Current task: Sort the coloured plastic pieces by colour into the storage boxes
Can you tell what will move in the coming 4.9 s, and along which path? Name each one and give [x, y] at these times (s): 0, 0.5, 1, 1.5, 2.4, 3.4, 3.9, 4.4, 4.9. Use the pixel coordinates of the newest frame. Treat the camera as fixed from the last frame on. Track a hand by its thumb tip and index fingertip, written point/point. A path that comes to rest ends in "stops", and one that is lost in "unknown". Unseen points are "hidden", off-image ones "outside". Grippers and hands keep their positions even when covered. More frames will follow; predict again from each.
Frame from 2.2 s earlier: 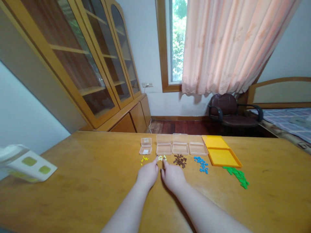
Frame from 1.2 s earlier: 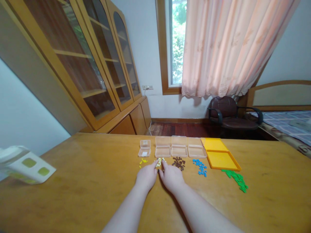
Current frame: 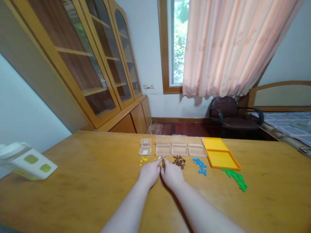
left hand: [158, 167]/[162, 160] [153, 166]/[157, 160] [147, 167]/[146, 159] [148, 169]/[147, 164] [157, 171]/[156, 159] [159, 170]/[155, 159] [159, 172]/[156, 160] [158, 171]/[157, 161] [146, 155]/[147, 154]
right hand: [163, 168]/[164, 159] [163, 168]/[165, 159] [164, 168]/[165, 159] [164, 168]/[165, 159] [161, 171]/[161, 171] [162, 174]/[160, 164] [162, 173]/[160, 164] [161, 173]/[157, 167] [163, 166]/[158, 163]

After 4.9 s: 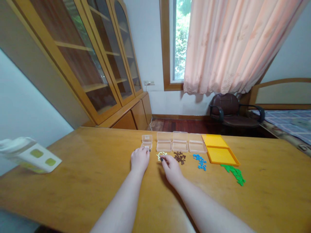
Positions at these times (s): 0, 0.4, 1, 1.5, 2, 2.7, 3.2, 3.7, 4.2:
small clear plastic box with label: [147, 142] [146, 143] [149, 141] [164, 159] stops
left hand: [147, 151]/[148, 150] [149, 151]/[150, 150] [152, 151]/[153, 150] [160, 163]/[162, 158] [137, 160]/[138, 159] [139, 158]/[138, 162] [153, 157]/[154, 156] [143, 160]/[140, 160] [142, 159]/[140, 162]
right hand: [163, 161]/[159, 158] [163, 160]/[159, 158] [164, 157]/[162, 154] [166, 153]/[163, 151] [166, 153]/[164, 153] unknown

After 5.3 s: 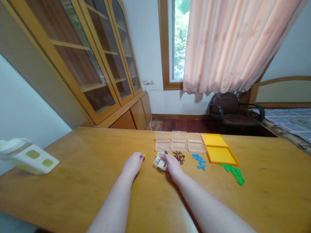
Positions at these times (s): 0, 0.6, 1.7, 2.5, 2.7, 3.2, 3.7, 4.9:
left hand: [143, 158]/[143, 159] [144, 158]/[144, 160] [145, 159]/[146, 159] [147, 153]/[149, 149] [134, 150]/[136, 148] [140, 157]/[141, 157] [147, 153]/[149, 153] [141, 156]/[142, 157]

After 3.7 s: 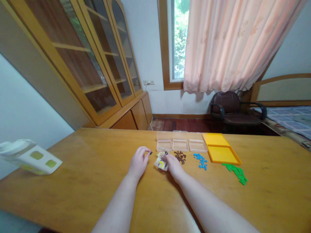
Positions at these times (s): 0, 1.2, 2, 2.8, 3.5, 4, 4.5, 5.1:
bright yellow plastic pieces: hidden [145, 156] [146, 155] hidden hidden hidden [161, 164] [162, 164]
left hand: [149, 153]/[150, 153] [143, 156]/[143, 157] [143, 155]/[145, 153] [143, 154]/[144, 154] [143, 153]/[145, 153] [145, 155]/[146, 157] [155, 156]/[156, 157] [138, 157]/[138, 158]

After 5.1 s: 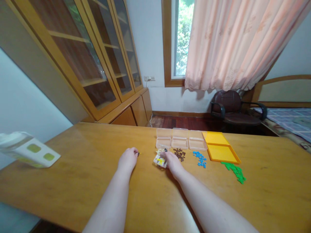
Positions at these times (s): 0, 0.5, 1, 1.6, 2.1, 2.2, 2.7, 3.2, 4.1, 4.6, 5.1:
small clear plastic box with label: [161, 159] [160, 159] [161, 159] [161, 159] [160, 159] [161, 159] [162, 156] [161, 156] [159, 157] [160, 155] [159, 152]
left hand: [137, 154]/[137, 154] [140, 153]/[140, 154] [139, 152]/[139, 154] [141, 151]/[140, 153] [153, 152]/[154, 153] [157, 156]/[159, 155] [161, 165]/[158, 144] [161, 164]/[158, 147] [158, 161]/[155, 144] [156, 153]/[156, 158] [153, 149]/[153, 157]

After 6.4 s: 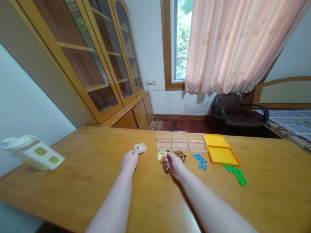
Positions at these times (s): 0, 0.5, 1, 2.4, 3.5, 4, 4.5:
medium clear hinged plastic box: [164, 141] [164, 141] [163, 142] [179, 150] stops
cream plastic pieces: [161, 155] [161, 155] [161, 155] [166, 155] stops
left hand: [138, 149]/[138, 155] [156, 148]/[156, 147] [161, 151]/[163, 151] [166, 155]/[168, 152] [165, 155]/[165, 156] [168, 157]/[166, 156] [166, 159]/[165, 158]
right hand: [167, 153]/[165, 157] [169, 152]/[166, 156] [171, 150]/[169, 155] [187, 148]/[182, 149] [185, 148]/[181, 151] stops

